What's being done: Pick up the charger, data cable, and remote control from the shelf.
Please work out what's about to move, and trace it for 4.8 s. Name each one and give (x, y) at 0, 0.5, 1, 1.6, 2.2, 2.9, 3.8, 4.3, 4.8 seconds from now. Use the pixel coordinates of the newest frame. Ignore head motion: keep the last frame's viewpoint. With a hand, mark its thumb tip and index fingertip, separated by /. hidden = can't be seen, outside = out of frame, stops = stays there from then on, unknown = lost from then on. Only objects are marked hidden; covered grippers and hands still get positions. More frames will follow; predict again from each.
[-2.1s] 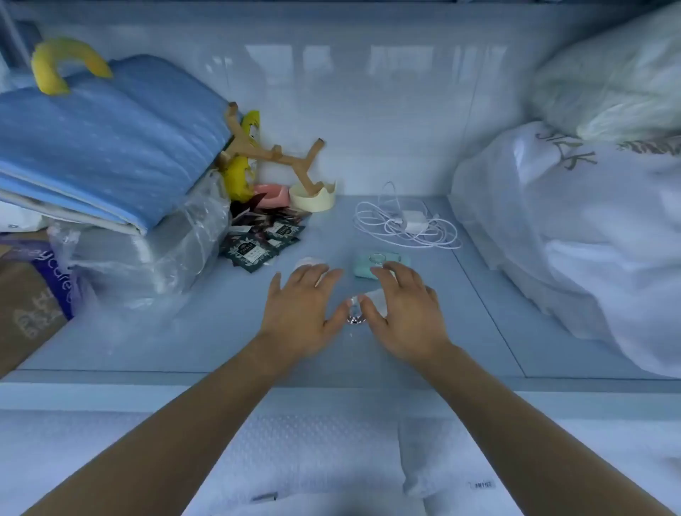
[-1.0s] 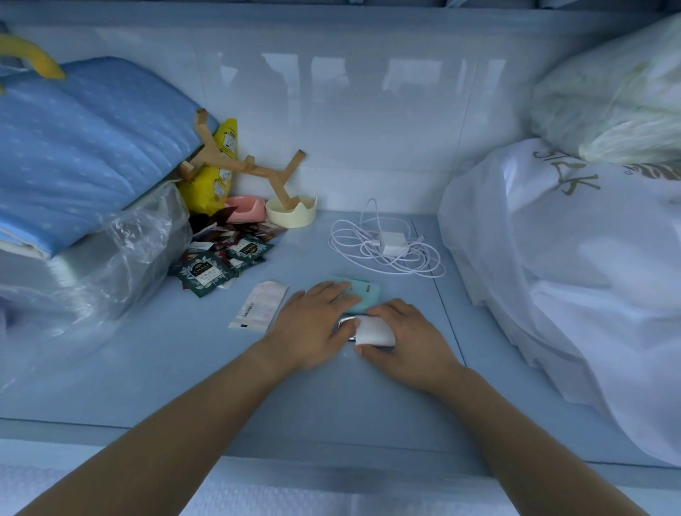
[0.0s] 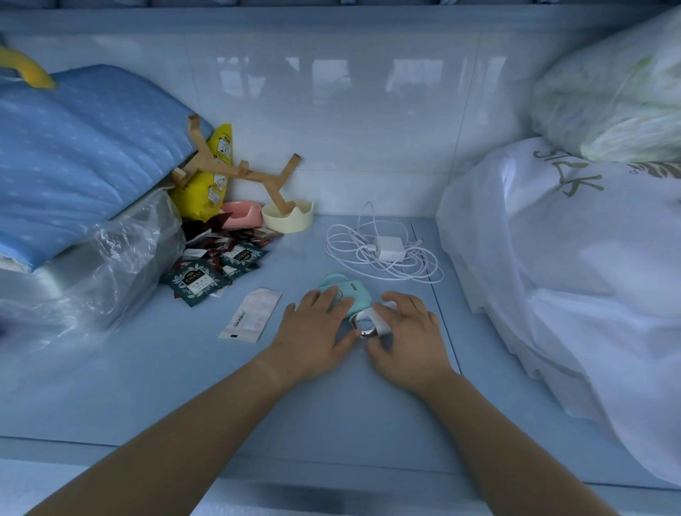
white remote with chrome end: (371, 322) (368, 325) (339, 338) (274, 341) (320, 349) (325, 354) (342, 342) stops
mint green power bank: (350, 297) (345, 300) (316, 312) (252, 327) (300, 332) (302, 329) (303, 342) stops
flat white packet: (251, 315) (251, 315) (251, 315) (251, 315) (251, 315) (250, 314) (315, 318) (350, 320) (347, 310)
left hand: (357, 329)/(349, 295) (332, 324)/(348, 292) (313, 339)/(323, 303) (242, 359)/(249, 318) (255, 355)/(281, 318) (227, 337)/(269, 312) (309, 310)/(335, 294) (329, 308)/(353, 294) (354, 276)/(361, 261)
right hand: (371, 338)/(368, 308) (362, 340)/(363, 313) (318, 356)/(320, 325) (252, 360)/(258, 311) (277, 363)/(292, 316) (284, 361)/(295, 320) (328, 327)/(342, 297) (383, 313)/(381, 288) (386, 284)/(388, 265)

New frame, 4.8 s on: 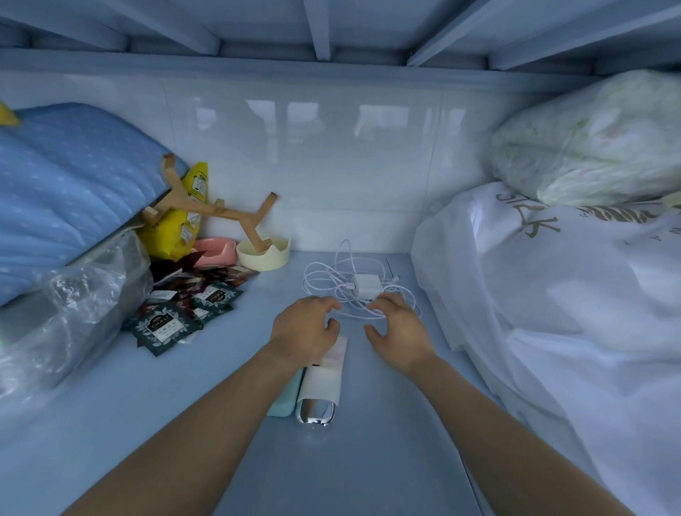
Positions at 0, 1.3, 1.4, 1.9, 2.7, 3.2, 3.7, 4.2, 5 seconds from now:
flat white packet: (332, 354) (332, 354) (332, 354) (332, 354) (332, 354) (332, 354) (326, 377) (289, 375) (286, 351)
white charger with cable: (366, 286) (365, 297) (365, 297) (366, 296) (363, 306) (368, 329) (368, 341) (344, 346) (333, 355)
left hand: (333, 318)/(340, 302) (352, 318)/(362, 282) (353, 315)/(362, 281) (352, 309)/(358, 283) (340, 309)/(352, 298) (344, 333)/(351, 304) (329, 374)/(342, 353) (269, 379)/(300, 366) (285, 412)/(299, 365)
right hand: (366, 325)/(367, 305) (367, 305)/(364, 281) (360, 307)/(363, 279) (357, 310)/(364, 278) (354, 320)/(369, 302) (363, 345)/(374, 322) (345, 346)/(371, 331) (315, 360)/(349, 340) (296, 412)/(346, 349)

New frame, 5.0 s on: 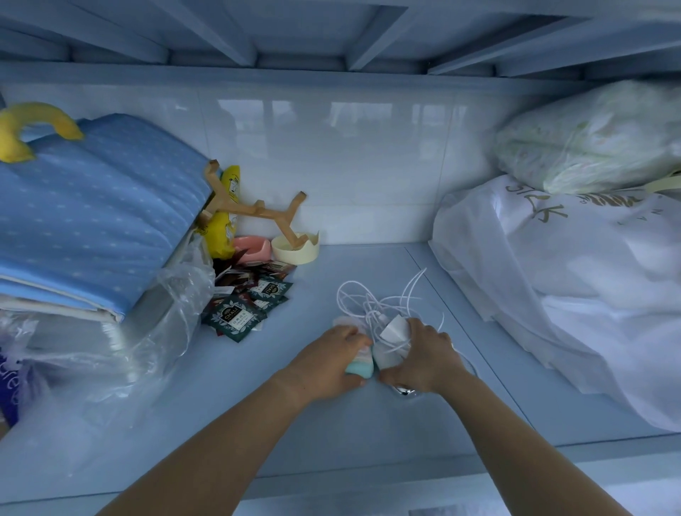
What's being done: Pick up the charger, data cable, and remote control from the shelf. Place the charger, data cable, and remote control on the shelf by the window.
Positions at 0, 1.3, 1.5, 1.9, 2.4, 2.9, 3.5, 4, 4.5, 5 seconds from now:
white remote with chrome end: (390, 364) hidden hidden hidden hidden hidden hidden (464, 430) outside hidden
mint green power bank: (360, 364) (345, 350) (345, 350) (345, 349) (343, 361) (334, 367) (333, 373) (406, 396) outside hidden
flat white packet: (351, 330) (345, 321) (343, 320) (345, 318) (347, 334) (337, 344) (333, 349) (424, 372) outside hidden
white charger with cable: (394, 330) (382, 314) (382, 313) (378, 316) (377, 331) (365, 349) (357, 358) (458, 399) hidden hidden
left hand: (366, 377)/(369, 339) (367, 354)/(365, 323) (375, 359)/(364, 323) (361, 356)/(358, 327) (353, 361)/(357, 337) (331, 372)/(343, 347) (324, 376)/(338, 353) (399, 422)/(422, 393) outside unknown
right hand: (376, 376)/(403, 324) (375, 349)/(397, 299) (371, 351)/(392, 299) (379, 348)/(391, 305) (367, 356)/(392, 317) (357, 368)/(377, 321) (346, 383)/(364, 330) (436, 424)/(476, 368) unknown

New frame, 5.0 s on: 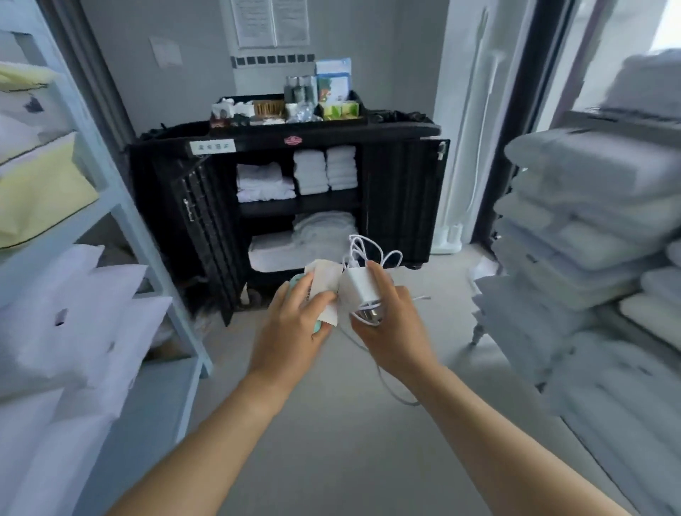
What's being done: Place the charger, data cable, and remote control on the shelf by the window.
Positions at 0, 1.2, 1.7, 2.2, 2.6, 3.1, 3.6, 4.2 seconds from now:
white remote with chrome end: (367, 306) outside outside outside outside outside outside outside
mint green power bank: (303, 298) outside outside outside outside hidden hidden hidden
flat white packet: (323, 287) outside outside outside outside outside outside hidden
white charger with cable: (361, 285) outside outside outside outside outside outside outside
left hand: (321, 329)/(330, 299) outside outside outside outside outside outside outside
right hand: (350, 314)/(364, 259) outside outside outside outside outside outside outside

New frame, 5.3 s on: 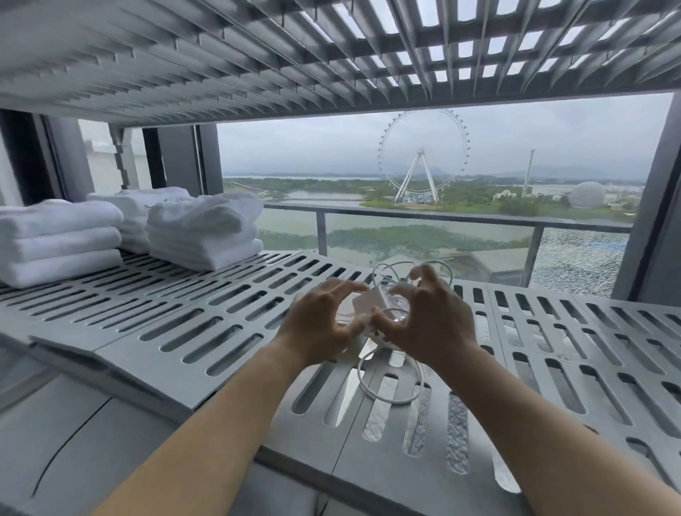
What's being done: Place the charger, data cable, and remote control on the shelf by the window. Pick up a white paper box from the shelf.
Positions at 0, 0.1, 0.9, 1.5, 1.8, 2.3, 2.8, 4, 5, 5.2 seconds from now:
left hand: (369, 317)/(367, 286) (353, 308)/(356, 276) outside unknown
right hand: (370, 308)/(387, 288) (361, 295)/(378, 274) outside unknown

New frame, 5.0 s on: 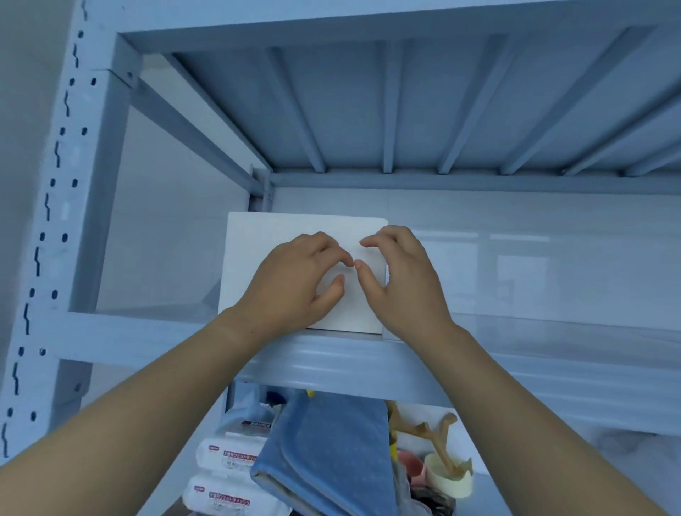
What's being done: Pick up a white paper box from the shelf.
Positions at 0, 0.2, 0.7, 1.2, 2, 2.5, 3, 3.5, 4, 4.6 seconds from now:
white paper box: (305, 272) (308, 274) (315, 277) (318, 275) (522, 332) outside hidden hidden hidden hidden
left hand: (342, 276)/(348, 266) (331, 261)/(333, 254) (320, 228)/(317, 215) (324, 215)/(327, 206) outside unknown
right hand: (361, 262)/(362, 244) (353, 251)/(355, 231) (343, 240)/(356, 213) (329, 233)/(346, 202) outside unknown

